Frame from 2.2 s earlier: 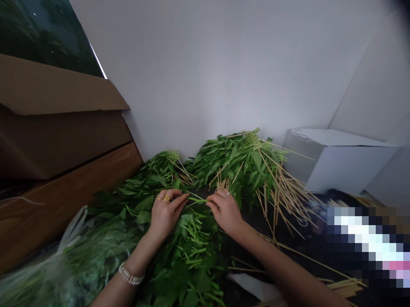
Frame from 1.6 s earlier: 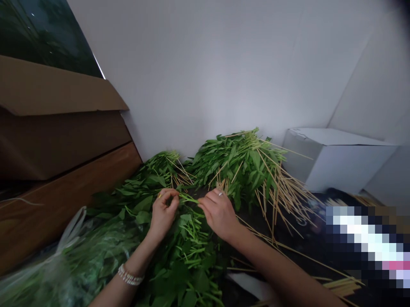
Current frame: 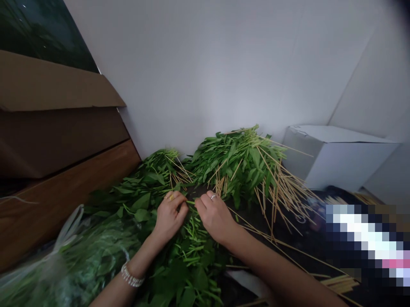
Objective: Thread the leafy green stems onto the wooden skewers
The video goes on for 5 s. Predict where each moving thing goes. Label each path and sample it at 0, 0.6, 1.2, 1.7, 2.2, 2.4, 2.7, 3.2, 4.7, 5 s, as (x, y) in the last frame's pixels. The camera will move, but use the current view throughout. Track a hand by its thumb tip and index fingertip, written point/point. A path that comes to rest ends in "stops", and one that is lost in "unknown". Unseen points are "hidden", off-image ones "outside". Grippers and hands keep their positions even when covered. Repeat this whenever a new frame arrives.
long leafy green stem: hidden hidden hidden hidden hidden hidden (157, 182) (159, 163) (199, 190) (201, 194)
left hand: (184, 202)/(188, 206) (190, 205)/(195, 201) (194, 208)/(197, 210) (203, 221)/(202, 216) (202, 222)/(203, 215) (203, 222)/(203, 216) (201, 223)/(201, 216) (201, 222)/(201, 209) (198, 196)/(201, 194) (196, 196)/(198, 197)
right hand: (199, 206)/(198, 209) (204, 206)/(200, 205) (208, 201)/(203, 207) (211, 193)/(206, 188) (176, 192)/(174, 194) (163, 192)/(166, 190) (158, 192)/(161, 187) (169, 174)/(166, 175) (209, 199)/(205, 201) (213, 197)/(208, 198)

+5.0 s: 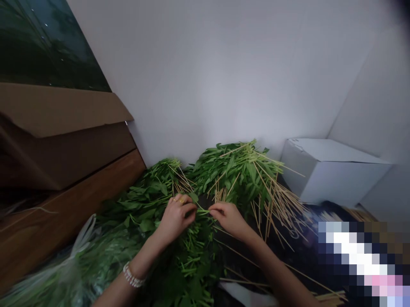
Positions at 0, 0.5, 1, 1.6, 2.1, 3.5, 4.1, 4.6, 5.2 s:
long leafy green stem: (200, 209) (199, 207) (198, 206) (204, 211) (199, 215) (199, 220) hidden hidden hidden
wooden skewer: hidden hidden hidden hidden hidden hidden hidden (252, 242) (248, 235)
left hand: (195, 210)/(197, 211) (151, 192)/(152, 193) (189, 207)/(191, 206) (201, 211)/(204, 210) (199, 211)/(199, 218) (193, 217)/(201, 215) (198, 250)/(204, 223) (199, 255)/(204, 228) (185, 233)/(191, 213)
right hand: (211, 212)/(206, 213) (213, 211)/(209, 215) (211, 212)/(208, 217) (209, 212)/(207, 216) (205, 215)/(204, 224) (206, 217)/(206, 227) (216, 209)/(212, 215) (228, 199)/(224, 203) (239, 226)/(237, 227)

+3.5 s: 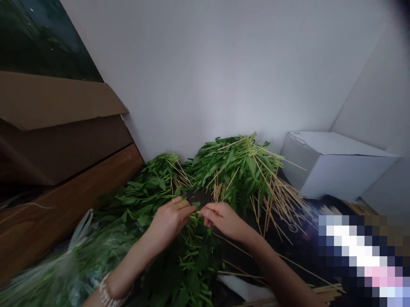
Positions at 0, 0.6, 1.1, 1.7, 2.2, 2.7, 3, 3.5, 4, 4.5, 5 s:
wooden skewer: hidden hidden (250, 236) (246, 228) (229, 211) (228, 212) (227, 214) (225, 216) (224, 218) (224, 220) (225, 222)
short leafy green sprig: hidden hidden hidden hidden (184, 215) (180, 198) (179, 198) (180, 201) stops
left hand: (190, 211)/(198, 209) (195, 244)/(202, 217) (197, 248)/(201, 222) (182, 228)/(188, 208) (185, 223)/(190, 219) (179, 201)/(181, 196) (176, 196)/(178, 191) (182, 200)/(184, 196) (183, 202)/(184, 198) (183, 202)/(185, 200) (182, 202)/(181, 202)
right hand: (203, 211)/(203, 221) (213, 203)/(210, 209) (225, 192)/(221, 197) (237, 219)/(235, 220) (217, 205)/(215, 209) (218, 207)/(214, 212) (215, 209)/(211, 212) (211, 211)/(205, 212) (211, 211)/(204, 214) (209, 213)/(203, 217) (208, 213)/(202, 218)

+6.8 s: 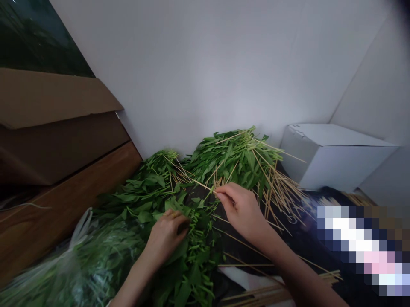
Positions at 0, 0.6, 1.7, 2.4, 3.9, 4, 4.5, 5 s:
wooden skewer: (232, 202) (228, 202) (219, 215) (220, 214) (216, 211) (216, 211) (225, 199) (230, 194)
short leafy green sprig: (208, 196) (206, 198) (198, 211) (194, 208) (193, 207) (193, 207) (202, 192) (208, 187)
short leafy green sprig: (187, 220) (174, 198) (177, 203) (177, 204) (182, 201) (183, 201) (198, 195) (203, 189)
left hand: (185, 227)/(191, 226) (174, 199)/(173, 198) (179, 202)/(177, 200) (178, 202)/(177, 199) (183, 199)/(184, 196) (185, 200)/(185, 200) (189, 207)/(188, 205) (190, 224)/(189, 225)
right hand: (220, 194)/(214, 197) (217, 197)/(212, 200) (207, 209)/(200, 212) (206, 210)/(201, 212) (208, 208)/(204, 213) (208, 208)/(204, 214) (218, 196)/(213, 199) (224, 191)/(219, 194)

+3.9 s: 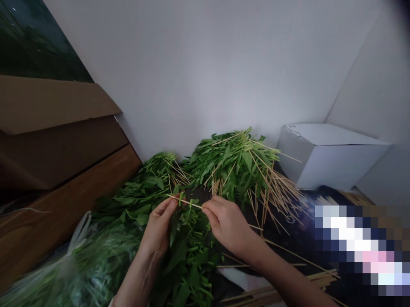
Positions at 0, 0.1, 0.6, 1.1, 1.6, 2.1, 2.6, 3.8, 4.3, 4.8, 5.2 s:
wooden skewer: (213, 212) (213, 212) (222, 200) (226, 195) (219, 204) (215, 210) (214, 210) (211, 215) (233, 189) (230, 191) (228, 192)
short leafy green sprig: (190, 208) (191, 208) (199, 194) (205, 188) (199, 202) (194, 208) (194, 208) (190, 213) (213, 181) (209, 185) (208, 186)
short leafy green sprig: (179, 203) (180, 203) (195, 196) (200, 190) (194, 203) (190, 210) (190, 210) (186, 215) (209, 182) (205, 186) (204, 186)
short leafy green sprig: hidden hidden hidden (184, 222) (171, 205) (169, 203) (169, 203) (183, 210) (204, 179) (201, 182) (199, 184)
short leafy green sprig: hidden hidden hidden hidden hidden hidden hidden hidden hidden (185, 214) (169, 203)
left hand: (181, 201)/(182, 198) (182, 202)/(183, 202) (187, 208)/(186, 206) (188, 226)/(187, 227) (171, 203)/(173, 200) (169, 201)/(172, 198) (171, 202)/(173, 200) (184, 210)/(185, 212) (185, 216)/(188, 215) (186, 216)/(189, 214) (170, 201)/(165, 200)
right hand: (205, 209)/(201, 214) (206, 209)/(201, 215) (215, 197)/(210, 201) (220, 192)/(216, 195) (214, 201)/(211, 207) (210, 209)/(208, 215) (209, 210)/(208, 216) (204, 214)/(202, 220) (228, 186)/(223, 188) (225, 189)/(221, 192) (223, 191)/(219, 194)

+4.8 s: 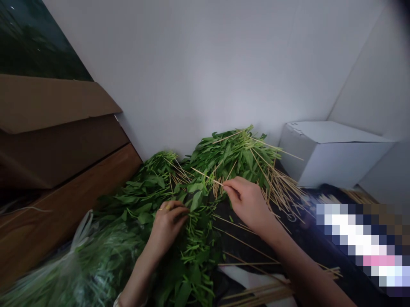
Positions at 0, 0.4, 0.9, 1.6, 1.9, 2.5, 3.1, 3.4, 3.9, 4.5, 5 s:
wooden skewer: (231, 189) (229, 191) (215, 208) (215, 210) (215, 211) (214, 213) (212, 213) (228, 192) (228, 191) (221, 202) (218, 206)
short leafy green sprig: (210, 183) (209, 185) (194, 206) (194, 207) (194, 208) (193, 210) (192, 211) (208, 184) (208, 183) (200, 200) (198, 205)
short leafy green sprig: (206, 184) (204, 185) (190, 208) (190, 210) (190, 211) (189, 212) (189, 213) (204, 186) (204, 185) (196, 203) (195, 207)
short leafy green sprig: (202, 181) (200, 182) (184, 205) (185, 207) (185, 207) (185, 209) (186, 210) (201, 180) (202, 181) (193, 197) (191, 203)
short leafy green sprig: (186, 212) (170, 201) (170, 206) (170, 206) (172, 207) (172, 207) (182, 210) (197, 181) (197, 182) (189, 198) (189, 205)
short leafy green sprig: hidden hidden hidden hidden hidden hidden hidden hidden (187, 224) (171, 202) (168, 199)
left hand: (187, 214)/(190, 213) (171, 200)/(166, 198) (171, 200)/(170, 196) (171, 201)/(169, 198) (173, 201)/(170, 198) (173, 203)/(173, 202) (183, 206)/(182, 204) (179, 208)/(179, 206) (187, 228)/(192, 230) (171, 201)/(170, 196) (170, 198)/(171, 199)
right hand: (226, 187)/(222, 190) (224, 189)/(220, 192) (209, 207)/(206, 211) (209, 208)/(207, 214) (209, 210)/(206, 217) (208, 211)/(206, 218) (206, 211)/(202, 217) (223, 190)/(218, 193) (224, 189)/(218, 193) (216, 200)/(212, 205) (215, 205)/(212, 212)

